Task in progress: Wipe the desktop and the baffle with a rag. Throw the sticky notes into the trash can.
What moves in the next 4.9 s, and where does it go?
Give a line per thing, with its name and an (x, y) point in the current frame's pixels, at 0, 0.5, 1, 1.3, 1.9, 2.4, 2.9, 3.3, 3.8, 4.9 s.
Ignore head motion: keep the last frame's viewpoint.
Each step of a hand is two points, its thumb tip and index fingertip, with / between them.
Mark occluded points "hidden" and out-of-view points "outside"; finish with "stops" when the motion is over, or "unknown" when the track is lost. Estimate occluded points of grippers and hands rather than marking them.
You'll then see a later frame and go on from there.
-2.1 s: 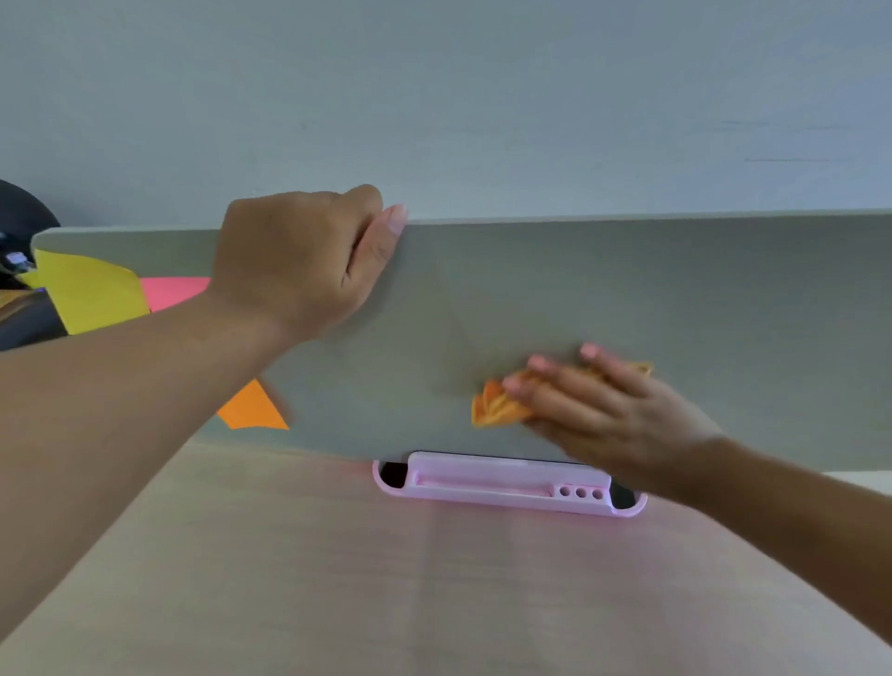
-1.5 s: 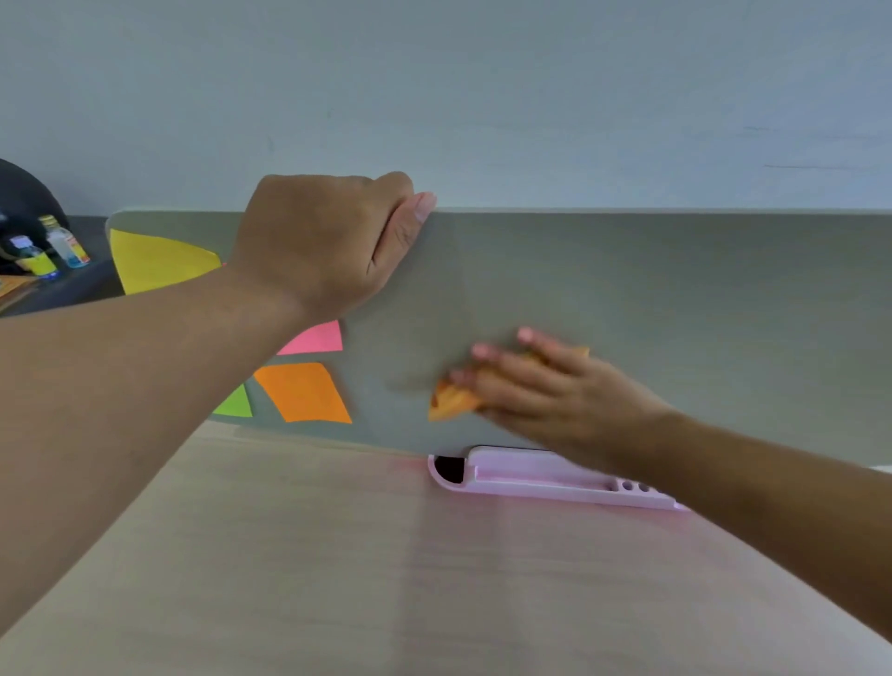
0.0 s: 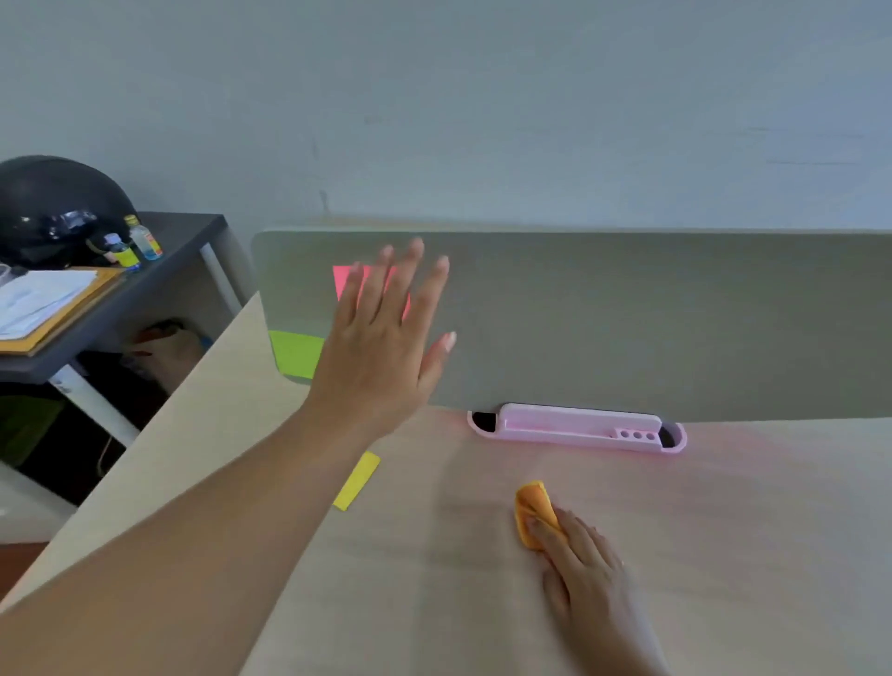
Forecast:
orange rag: (534, 513) outside outside outside outside outside outside outside outside outside
pink sticky note: (348, 283) (348, 283) (348, 283) (348, 283) (348, 283) (348, 283) (348, 283) (348, 283) (348, 283) (290, 262)
left hand: (444, 332)/(430, 264) outside outside outside outside outside outside outside outside (342, 487)/(308, 460)
right hand: (556, 553)/(533, 520) outside outside outside outside outside outside outside outside (392, 302)/(413, 311)

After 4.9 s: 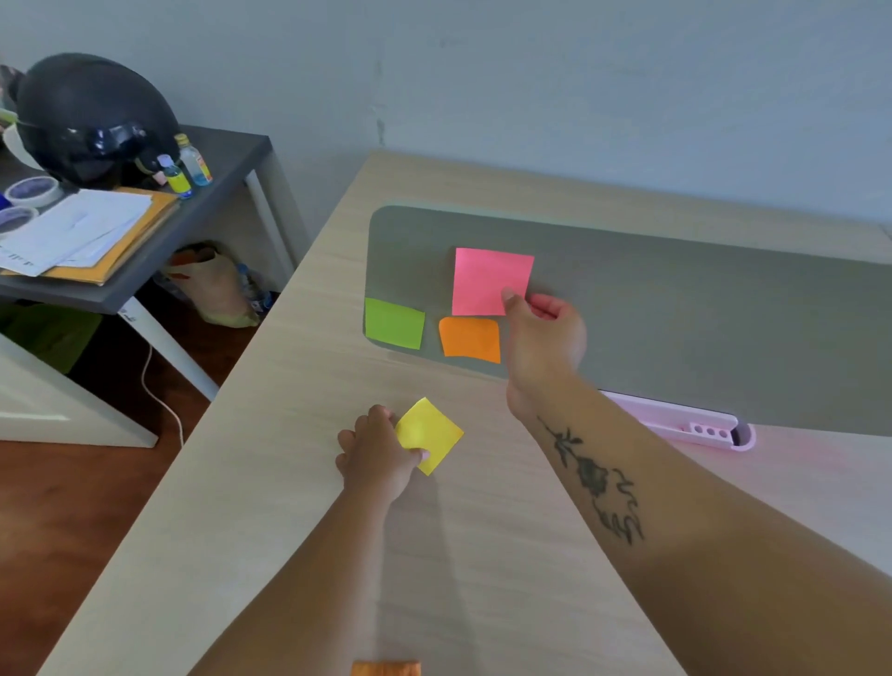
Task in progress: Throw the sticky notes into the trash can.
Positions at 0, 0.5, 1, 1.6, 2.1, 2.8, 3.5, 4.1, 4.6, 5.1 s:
yellow sticky note: (429, 435) (406, 380) (402, 321) (411, 316) (413, 320) (419, 327) (423, 361) (353, 472) outside hidden
pink sticky note: (491, 282) (481, 332) (465, 342) (495, 390) (502, 391) (487, 395) (492, 374) (421, 485) outside hidden
orange sticky note: (470, 339) (470, 339) (470, 339) (510, 372) (529, 379) (485, 386) (485, 403) (430, 508) outside outside
green sticky note: (394, 323) (394, 323) (394, 323) (394, 323) (394, 323) (404, 312) (448, 336) (347, 518) outside outside
left hand: (426, 447)/(392, 418) (401, 383)/(384, 389) (399, 327)/(392, 332) (411, 315)/(390, 336) (413, 324)/(400, 338) (431, 325)/(408, 331) (417, 361)/(423, 355) (377, 452)/(393, 446) outside unknown
right hand: (511, 287)/(525, 295) (504, 340)/(505, 351) (492, 350)/(489, 353) (521, 399)/(520, 403) (524, 400)/(532, 392) (507, 408)/(512, 389) (516, 388)/(511, 384) (443, 462)/(457, 460) outside outside

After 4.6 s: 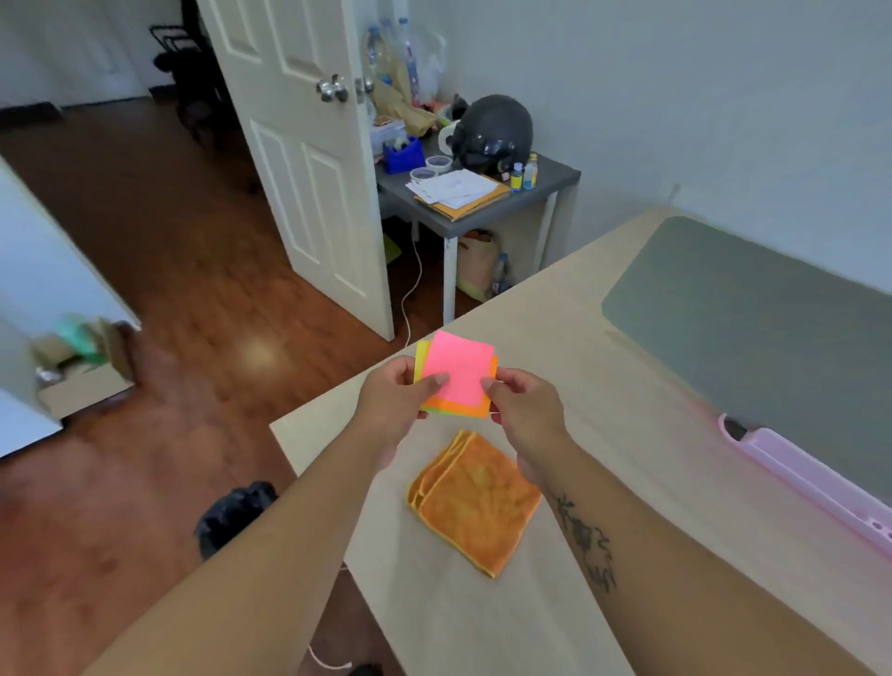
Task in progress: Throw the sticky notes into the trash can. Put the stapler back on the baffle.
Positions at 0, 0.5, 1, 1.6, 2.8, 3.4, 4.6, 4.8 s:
yellow sticky note: (421, 361) (147, 391) (126, 467) (219, 575) hidden hidden hidden hidden
pink sticky note: (457, 369) (147, 386) (138, 453) (239, 562) (139, 516) hidden hidden hidden
orange sticky note: (457, 406) (201, 419) (174, 480) (246, 584) hidden hidden hidden hidden
green sticky note: (439, 413) (180, 433) (159, 495) (241, 598) hidden hidden hidden hidden
left hand: (446, 371)/(437, 376) (179, 397)/(182, 402) (156, 465)/(151, 472) (230, 580)/(227, 582) (86, 441)/(82, 434) (316, 370)/(311, 330) outside outside
right hand: (488, 377)/(484, 379) (231, 382)/(221, 386) (195, 448)/(193, 445) (263, 564)/(261, 558) (158, 403)/(167, 392) (418, 361)/(436, 332) outside outside

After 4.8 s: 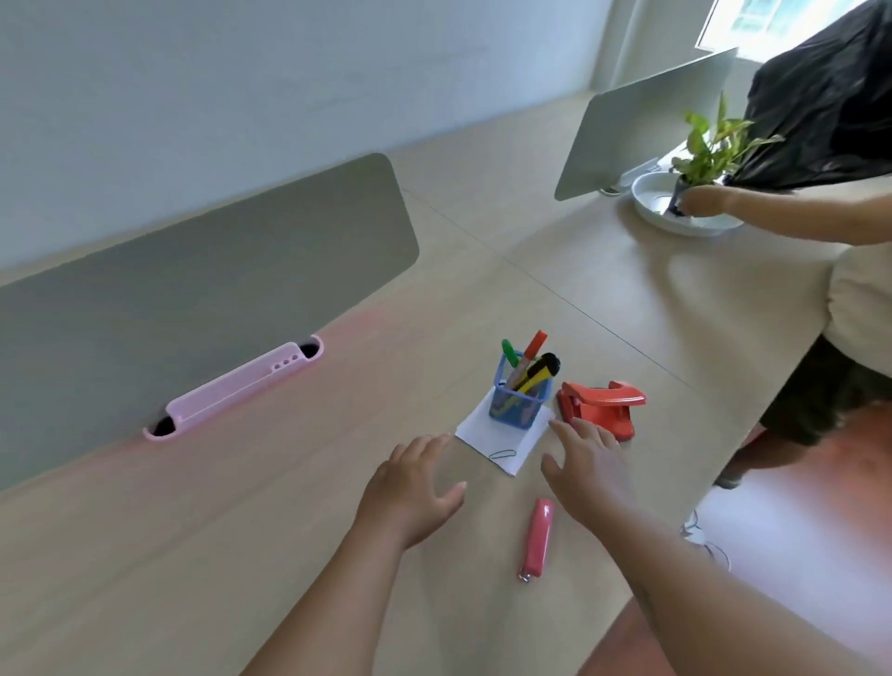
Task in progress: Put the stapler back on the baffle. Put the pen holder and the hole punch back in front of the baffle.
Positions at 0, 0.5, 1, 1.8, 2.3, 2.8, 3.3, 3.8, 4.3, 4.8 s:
red stapler: (537, 538) (538, 541) (438, 451) (176, 209) (212, 186) (231, 220) stops
light blue stapler: hidden (596, 498) (521, 475) (283, 173) (279, 162) (290, 200) stops
blue mesh pen holder: (519, 392) (519, 392) (519, 392) (519, 392) (519, 392) (519, 392) (519, 392) (519, 392) (536, 384) (490, 366)
red hole punch: (601, 410) (601, 410) (601, 410) (601, 410) (601, 410) (601, 410) (601, 410) (601, 410) (595, 406) (559, 367)
left hand: (465, 479)/(450, 429) (557, 527)/(535, 528) (436, 442)/(431, 446) (206, 197)/(119, 138) (237, 183)/(185, 145) (231, 211)/(205, 181) (331, 233)/(332, 256) (528, 361)/(491, 324) (565, 388)/(534, 346) (509, 364)/(478, 327)
right hand: (547, 454)/(553, 417) (593, 486)/(602, 485) (512, 458)/(518, 457) (269, 148)/(282, 135) (266, 146)/(277, 127) (291, 172)/(292, 164) (414, 226)/(412, 229) (549, 336)/(557, 333) (578, 381)/(590, 402) (543, 356)/(568, 366)

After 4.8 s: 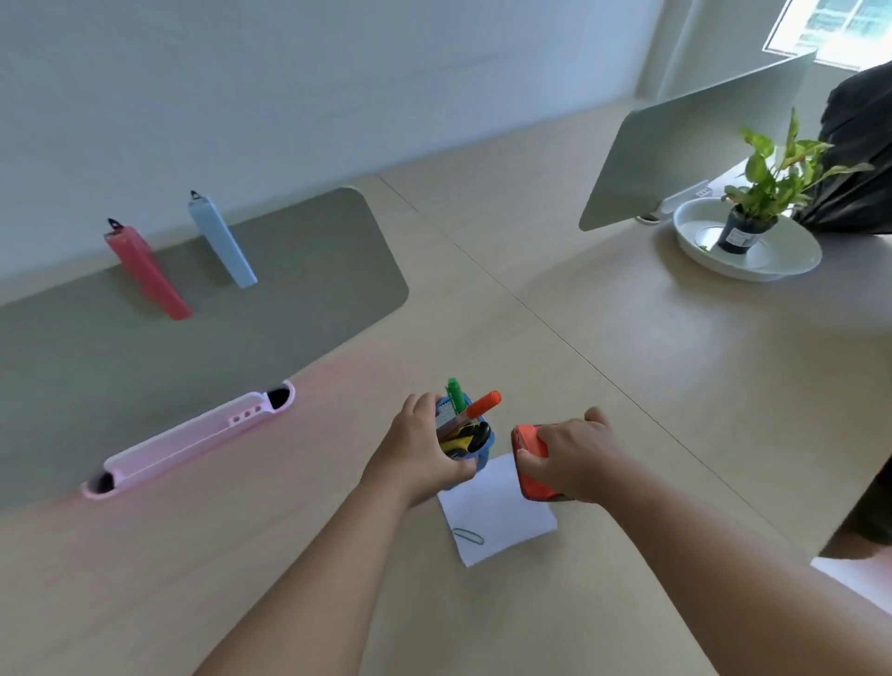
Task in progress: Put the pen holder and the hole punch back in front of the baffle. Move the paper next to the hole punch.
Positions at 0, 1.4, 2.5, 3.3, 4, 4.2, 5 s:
blue mesh pen holder: (466, 438) (145, 531) outside outside (31, 522) (21, 528) (21, 528)
red hole punch: (541, 463) (262, 446) (283, 431) stops
left hand: (476, 455)/(446, 400) (128, 542)/(91, 499) outside outside (47, 551)/outside (69, 585)/(7, 596) (425, 592)/(413, 531)
right hand: (524, 442)/(556, 458) (212, 460)/(225, 411) outside (51, 626)/(61, 553) (159, 614)/(171, 551) (189, 622)/(201, 556) (492, 582)/(504, 538)

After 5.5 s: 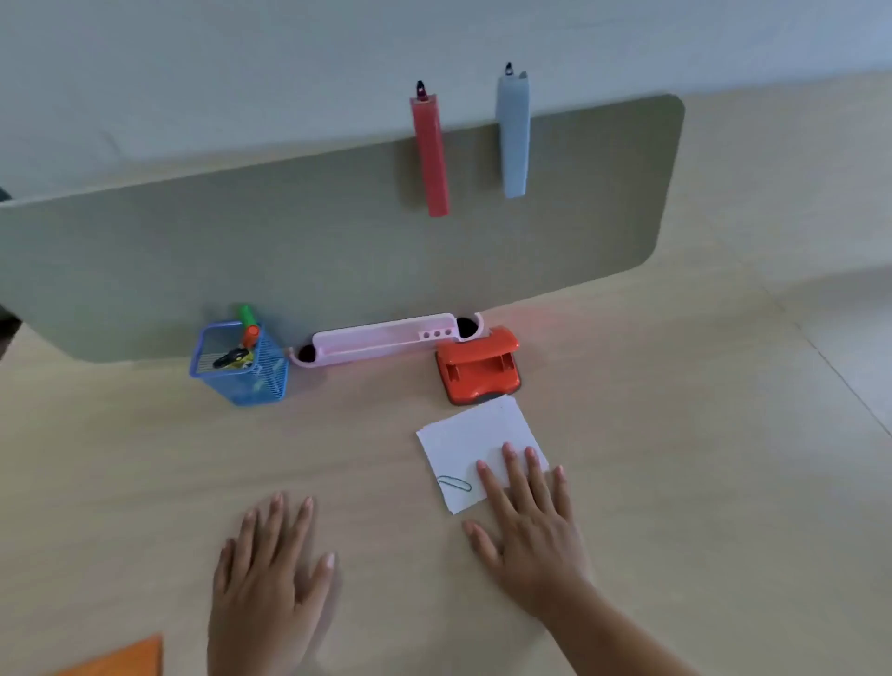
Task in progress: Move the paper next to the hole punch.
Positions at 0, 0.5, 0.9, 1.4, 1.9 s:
white paper with green clip: (481, 452) (458, 444) (406, 457) (381, 432) (400, 398)
left hand: (327, 544)/(309, 516) (308, 562)/(290, 508) stops
right hand: (473, 527)/(487, 468) (397, 503)/(416, 444) (391, 470)/(386, 427) (359, 440)/(384, 405) (364, 424)/(385, 389)

